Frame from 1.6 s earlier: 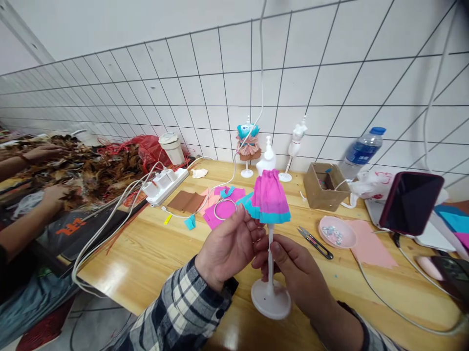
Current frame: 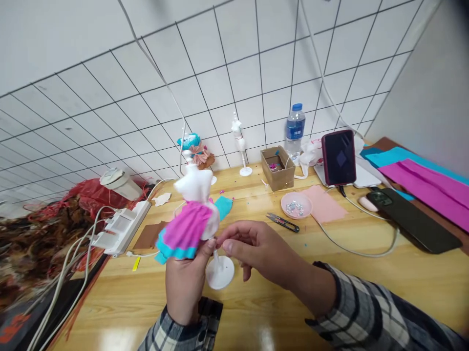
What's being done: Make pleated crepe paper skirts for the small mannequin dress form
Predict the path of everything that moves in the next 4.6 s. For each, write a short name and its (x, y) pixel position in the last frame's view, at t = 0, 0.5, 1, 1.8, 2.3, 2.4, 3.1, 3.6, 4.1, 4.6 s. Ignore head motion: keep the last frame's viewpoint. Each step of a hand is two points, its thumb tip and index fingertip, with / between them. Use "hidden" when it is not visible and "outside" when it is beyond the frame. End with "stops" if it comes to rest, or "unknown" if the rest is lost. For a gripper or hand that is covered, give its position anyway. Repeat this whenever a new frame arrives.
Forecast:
white mannequin with magenta and blue skirt: (196, 222) (220, 238) (226, 242) (226, 245) (226, 251) (226, 245) (225, 230) (228, 231) (226, 231) (185, 213)
left hand: (215, 243)/(211, 240) (221, 264)/(221, 269) (222, 267)/(225, 273) (226, 273)/(226, 279) (225, 278)/(228, 293) (224, 273)/(223, 284) (204, 261)/(208, 256) (207, 261)/(210, 256) (207, 261)/(211, 256) (188, 231)/(201, 236)
right hand: (224, 245)/(222, 248) (238, 219)/(237, 218) (238, 219)/(241, 222) (237, 218)/(237, 213) (235, 224)/(231, 215) (238, 218)/(236, 209) (240, 254)/(217, 256) (240, 249)/(222, 252) (236, 253)/(220, 253) (242, 228)/(233, 212)

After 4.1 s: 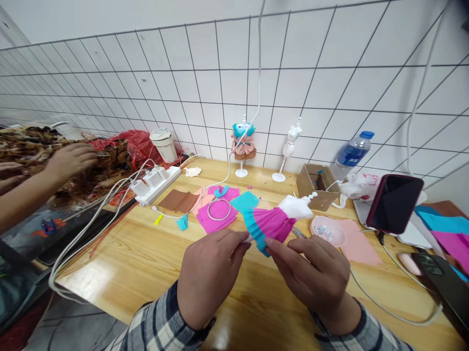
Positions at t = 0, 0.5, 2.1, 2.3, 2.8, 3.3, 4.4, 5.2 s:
white mannequin with magenta and blue skirt: (272, 225) (241, 193) (254, 214) (258, 218) (258, 219) (277, 223) (267, 234) (272, 238)
left hand: (243, 244)/(246, 241) (243, 211)/(247, 220) (256, 239)/(253, 241) (259, 241)/(260, 242) (256, 240)/(258, 244) unknown
right hand: (277, 249)/(268, 243) (296, 229)/(296, 211) (282, 249)/(267, 246) (280, 246)/(267, 247) (281, 246)/(266, 246) (290, 259)/(295, 265) (362, 220)/(358, 212) (311, 215)/(312, 222)

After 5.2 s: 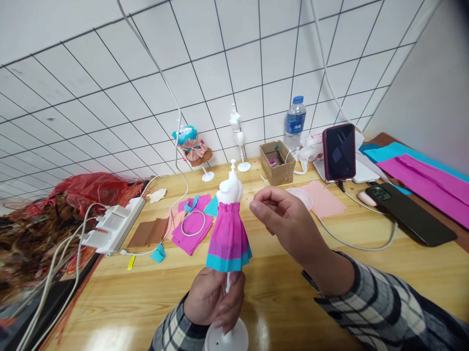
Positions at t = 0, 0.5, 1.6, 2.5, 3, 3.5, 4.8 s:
white mannequin with magenta and blue skirt: (229, 241) (225, 242) (207, 226) (214, 223) (195, 165) (191, 172) (191, 170)
left hand: (224, 265)/(233, 286) (228, 272)/(218, 297) (212, 248)/(215, 269) (205, 254)/(222, 258) (203, 189)/(213, 195) (200, 197)/(211, 203) (203, 195)/(216, 192)
right hand: (248, 206)/(254, 211) (244, 213)/(254, 212) (237, 237)/(236, 238) (232, 225)/(231, 237) (244, 223)/(243, 225) (212, 181)/(207, 193) (215, 186)/(215, 197)

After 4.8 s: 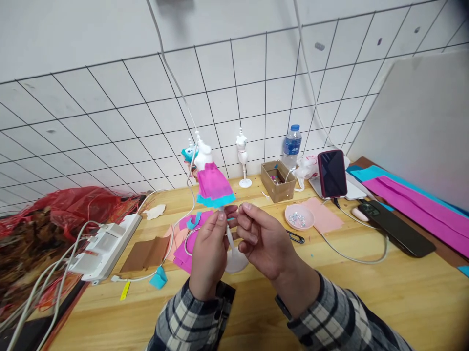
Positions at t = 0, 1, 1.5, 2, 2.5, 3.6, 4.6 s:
white mannequin with magenta and blue skirt: (214, 188) (231, 205) (233, 206) (230, 200) (246, 208) (238, 204) (234, 202)
left hand: (227, 212)/(235, 209) (237, 229)/(245, 239) (243, 231)/(244, 243) (239, 226)/(241, 241) (249, 235)/(252, 245) (243, 232)/(247, 235) (242, 232)/(246, 237)
right hand: (243, 204)/(242, 214) (249, 213)/(240, 206) (254, 214)/(247, 209) (249, 220)/(248, 209) (273, 193)/(266, 192) (262, 208)/(271, 218) (257, 220)/(252, 213)

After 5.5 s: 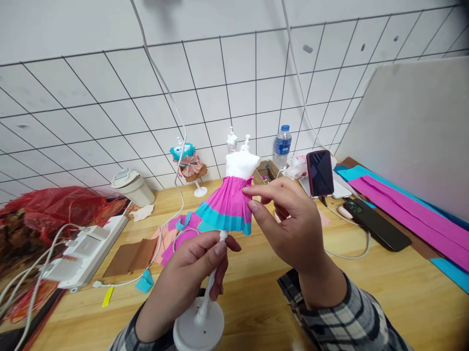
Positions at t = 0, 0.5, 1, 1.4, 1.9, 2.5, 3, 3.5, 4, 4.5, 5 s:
white mannequin with magenta and blue skirt: (228, 211) (228, 207) (229, 205) (216, 203) (207, 199) (209, 200) (240, 216) (247, 220) (216, 228) (231, 228) (238, 224)
left hand: (229, 242)/(236, 251) (228, 238)/(234, 247) (227, 237)/(233, 252) (214, 233)/(231, 244) (211, 225)/(225, 233) (209, 231)/(222, 240) (228, 244)/(236, 262) (228, 249)/(240, 264) (197, 250)/(203, 275) (203, 245)/(210, 275) (226, 255)/(217, 271)
right hand: (254, 203)/(244, 194) (235, 221)/(240, 190) (233, 221)/(240, 188) (258, 206)/(266, 175) (259, 199)/(255, 181) (229, 229)/(242, 223) (252, 200)/(271, 210) (260, 198)/(284, 200) (254, 199)/(254, 189) (246, 211)/(246, 196) (248, 204)/(247, 186)

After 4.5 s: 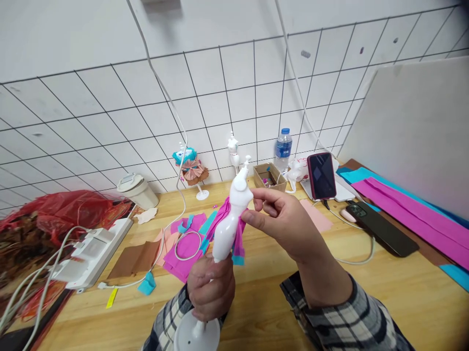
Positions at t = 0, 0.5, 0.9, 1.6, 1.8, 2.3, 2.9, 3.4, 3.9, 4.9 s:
white mannequin with magenta and blue skirt: (224, 232) (228, 229) (215, 213) (197, 206) (199, 202) (230, 205) stops
small magenta crepe paper sheet: (180, 258) (180, 258) (180, 258) (180, 258) (180, 258) (180, 258) (180, 258) (180, 261) (177, 276) (234, 302)
thin white tape ring: (188, 245) (188, 245) (188, 245) (188, 245) (188, 245) (188, 245) (188, 245) (188, 245) (183, 253) (192, 258)
black thread snips: (277, 236) (277, 236) (277, 236) (277, 236) (277, 236) (277, 236) (277, 236) (277, 236) (276, 250) (264, 257)
left hand: (202, 248)/(208, 278) (222, 259)/(213, 274) (217, 238)/(210, 252) (210, 229)/(211, 244) (211, 223)/(217, 222) (235, 218)/(240, 220) (226, 231)/(223, 225) (193, 254)/(193, 255) (195, 260)/(194, 259) (212, 257)/(205, 251)
right hand: (240, 216)/(241, 200) (242, 208)/(242, 190) (241, 209)/(239, 212) (254, 227)/(249, 227) (265, 273)/(260, 276) (265, 273)/(260, 277) (272, 258)/(267, 260) (275, 250)/(269, 244) (276, 250)/(277, 251) (248, 262)/(247, 260)

